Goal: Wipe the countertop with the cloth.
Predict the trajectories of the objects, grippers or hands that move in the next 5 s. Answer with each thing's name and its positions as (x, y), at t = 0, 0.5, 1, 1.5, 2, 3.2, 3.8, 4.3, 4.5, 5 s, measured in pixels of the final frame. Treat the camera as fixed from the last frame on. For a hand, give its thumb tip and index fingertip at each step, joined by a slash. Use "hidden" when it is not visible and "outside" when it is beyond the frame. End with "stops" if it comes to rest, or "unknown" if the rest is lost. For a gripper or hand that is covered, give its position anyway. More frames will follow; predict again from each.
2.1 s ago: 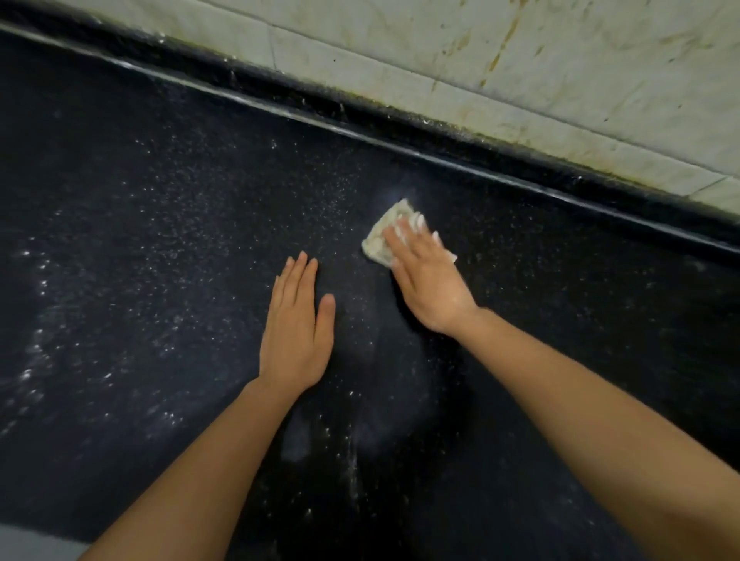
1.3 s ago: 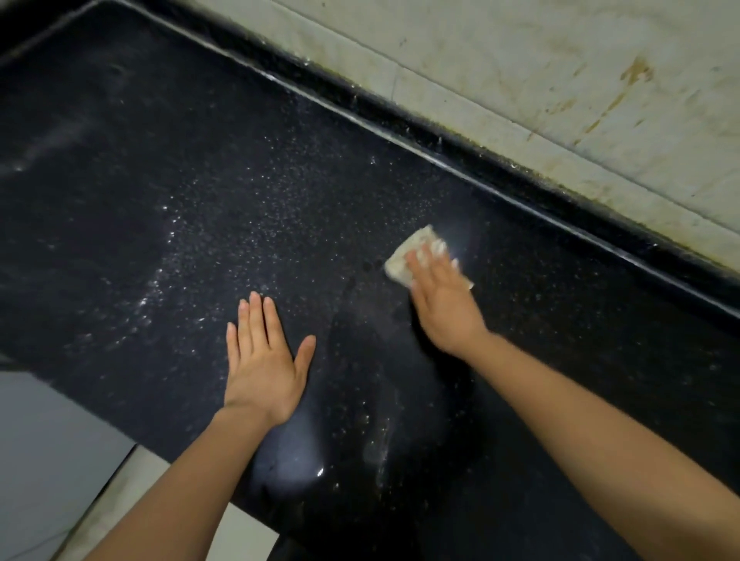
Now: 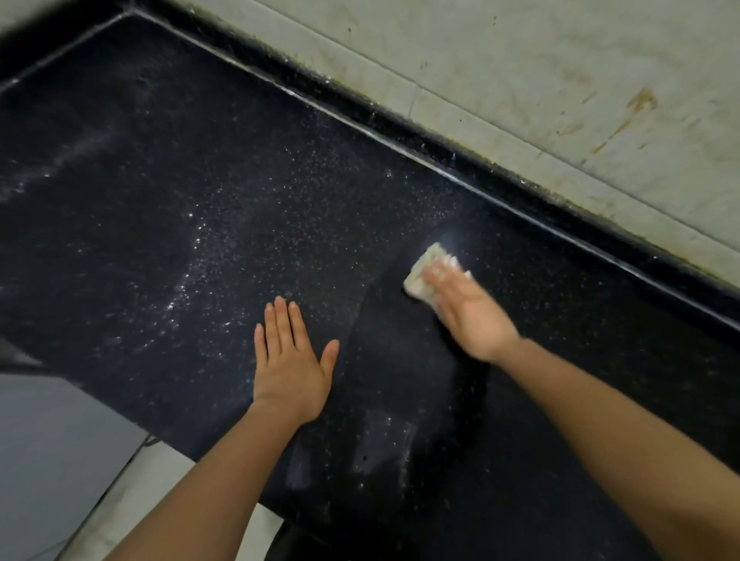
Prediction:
off-white cleaning cloth: (431, 274) (393, 395) (431, 335) (385, 531) (362, 384) (455, 489) (316, 411) (261, 404) (270, 439) (322, 330)
left hand: (331, 335)/(285, 299) (332, 336)/(286, 300) (310, 406)/(266, 359) (282, 477)/(227, 435) (281, 472)/(227, 432) (208, 446)/(159, 393) (196, 461)/(162, 389) (189, 461)/(161, 393) (195, 454)/(159, 392) (194, 447)/(156, 391)
right hand: (441, 294)/(434, 263) (404, 421)/(384, 385) (435, 361)/(433, 328) outside/(383, 520) (355, 424)/(359, 375) (441, 511)/(467, 461) (322, 452)/(328, 404) (260, 443)/(264, 395) (288, 469)/(269, 427) (322, 368)/(327, 329)

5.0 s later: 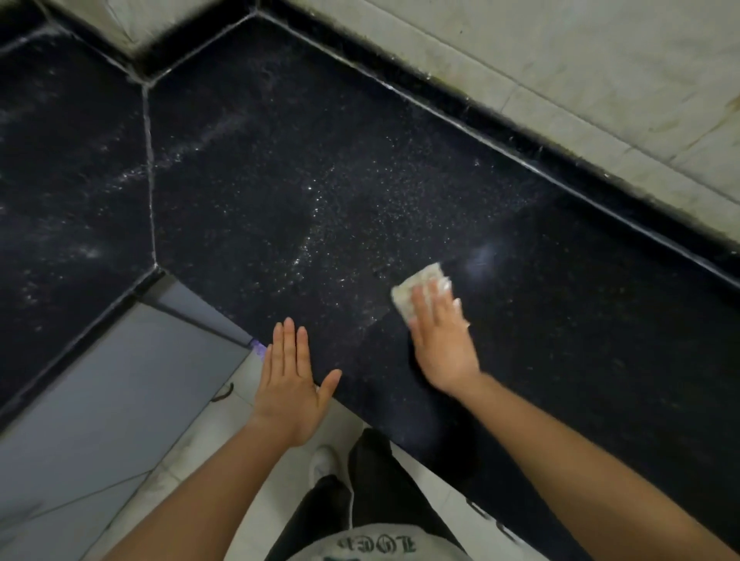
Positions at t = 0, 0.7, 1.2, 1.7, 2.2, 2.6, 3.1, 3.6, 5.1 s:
off-white cleaning cloth: (421, 293) (425, 248) (465, 222) (440, 261) (460, 225) (581, 215) (451, 181) (531, 174) (455, 183)
left hand: (335, 367)/(294, 326) (340, 356)/(297, 330) (345, 311)/(311, 276) (409, 240)/(358, 210) (412, 240)/(359, 206) (416, 232)/(358, 205) (411, 238)/(359, 204) (413, 231)/(358, 205) (283, 278)/(231, 264)
right hand: (421, 324)/(422, 293) (419, 270)/(425, 247) (470, 240)/(464, 220) (451, 283)/(438, 260) (461, 246)/(458, 223) (565, 226)/(583, 216) (455, 198)/(453, 176) (506, 181)/(533, 174) (454, 199)/(451, 182)

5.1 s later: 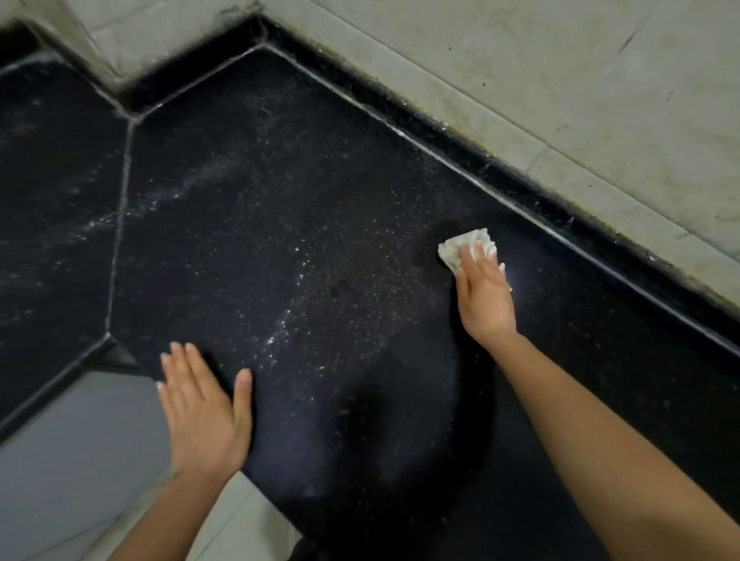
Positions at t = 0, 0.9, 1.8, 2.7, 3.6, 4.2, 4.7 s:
off-white cleaning cloth: (467, 252) (360, 337) (411, 338) (582, 319) (448, 453) (276, 450) (303, 470)
left hand: (248, 367)/(191, 344) (236, 371)/(172, 351) (236, 368)/(172, 351) (240, 368)/(173, 352) (163, 374)/(134, 323) stops
right hand: (465, 272)/(464, 250) (362, 369)/(351, 340) (425, 368)/(413, 340) (564, 333)/(579, 314) (425, 472)/(452, 441) (251, 492)/(285, 446) (278, 485)/(327, 458)

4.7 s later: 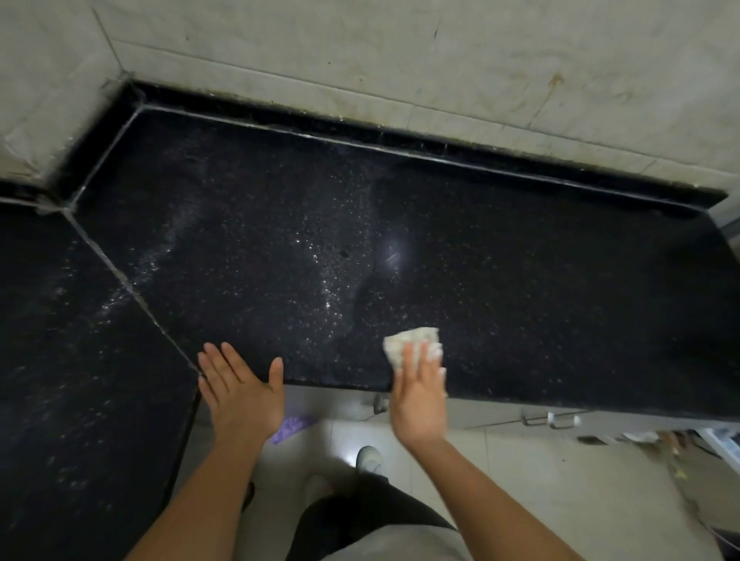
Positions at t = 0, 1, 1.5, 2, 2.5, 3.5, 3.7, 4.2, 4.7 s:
off-white cleaning cloth: (413, 350) (323, 344) (351, 249) (353, 227) (365, 283) (434, 176) (388, 182) (388, 162) (345, 221)
left hand: (277, 359)/(220, 345) (277, 353)/(221, 340) (278, 340)/(217, 340) (312, 285)/(263, 285) (332, 272)/(273, 269) (331, 275)/(274, 266) (332, 276)/(273, 266) (331, 275)/(273, 265) (331, 267)/(274, 263)
right hand: (406, 366)/(420, 336) (345, 356)/(326, 347) (357, 268)/(351, 248) (371, 239)/(354, 228) (388, 297)/(363, 283) (432, 188)/(433, 174) (387, 193)/(388, 179) (387, 172)/(386, 159) (362, 232)/(343, 222)

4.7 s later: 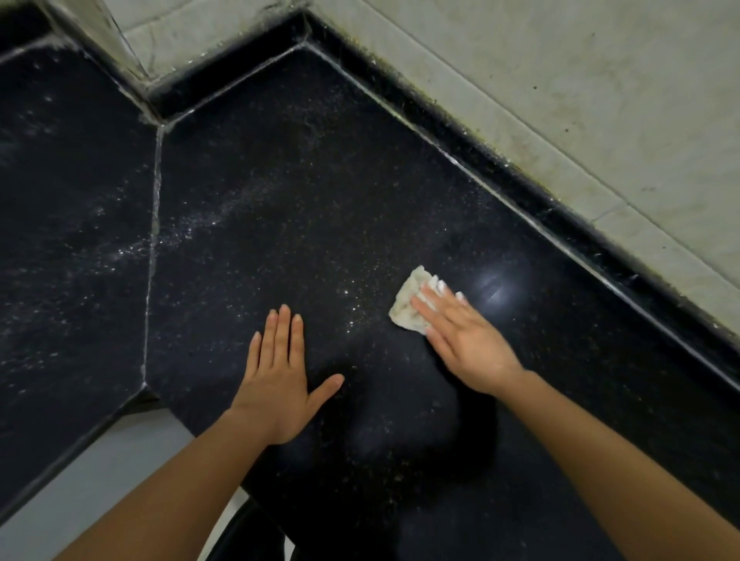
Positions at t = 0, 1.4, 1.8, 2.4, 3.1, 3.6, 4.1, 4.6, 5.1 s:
off-white cleaning cloth: (416, 301) (343, 341) (411, 258) (515, 226) (444, 178) (454, 184) (461, 197) (488, 237) (375, 279)
left hand: (341, 371)/(292, 311) (300, 285)/(302, 240) (340, 236)/(338, 194) (335, 234)/(337, 195) (342, 241)/(332, 220) (341, 243)/(332, 222) (323, 237)/(310, 198) (204, 352)/(166, 322) (204, 359)/(161, 324)
right hand: (426, 330)/(415, 299) (357, 369)/(346, 338) (399, 280)/(414, 263) (489, 233)/(516, 220) (433, 184)/(451, 170) (442, 197)/(459, 179) (458, 226)/(460, 198) (481, 257)/(488, 234) (396, 305)/(380, 279)

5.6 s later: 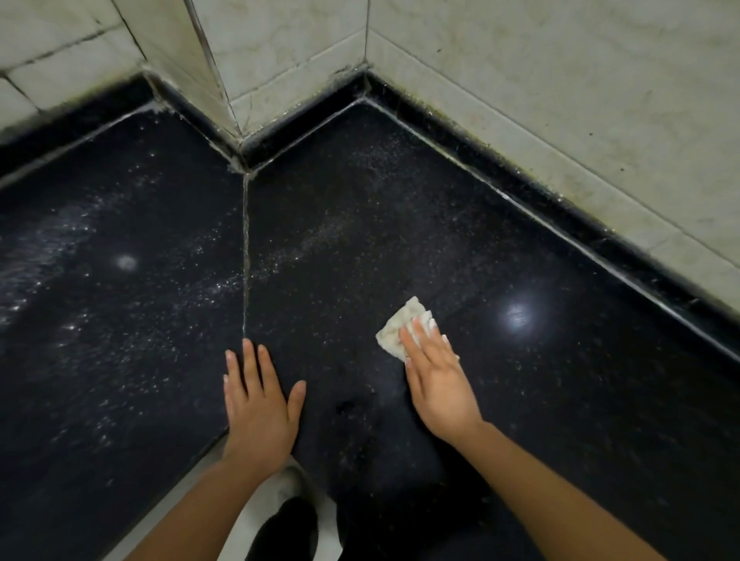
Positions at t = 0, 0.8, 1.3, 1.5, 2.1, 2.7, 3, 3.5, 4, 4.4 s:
off-white cleaning cloth: (405, 330) (406, 357) (323, 384) (370, 390) (296, 432) (286, 389) (376, 284) (328, 296) (335, 384) (358, 346)
left hand: (301, 377)/(261, 355) (282, 403)/(253, 350) (259, 430)/(251, 386) (260, 440)/(255, 380) (240, 447)/(249, 382) (240, 433)/(239, 374) (242, 427)/(232, 370) (249, 426)/(237, 368) (251, 422)/(236, 368) (271, 414)/(243, 364)
right hand: (410, 361)/(404, 329) (430, 389)/(411, 347) (332, 422)/(323, 376) (392, 426)/(372, 386) (310, 478)/(290, 422) (294, 415)/(285, 377) (376, 305)/(384, 273) (344, 323)/(329, 294) (360, 404)/(334, 388) (356, 376)/(358, 352)

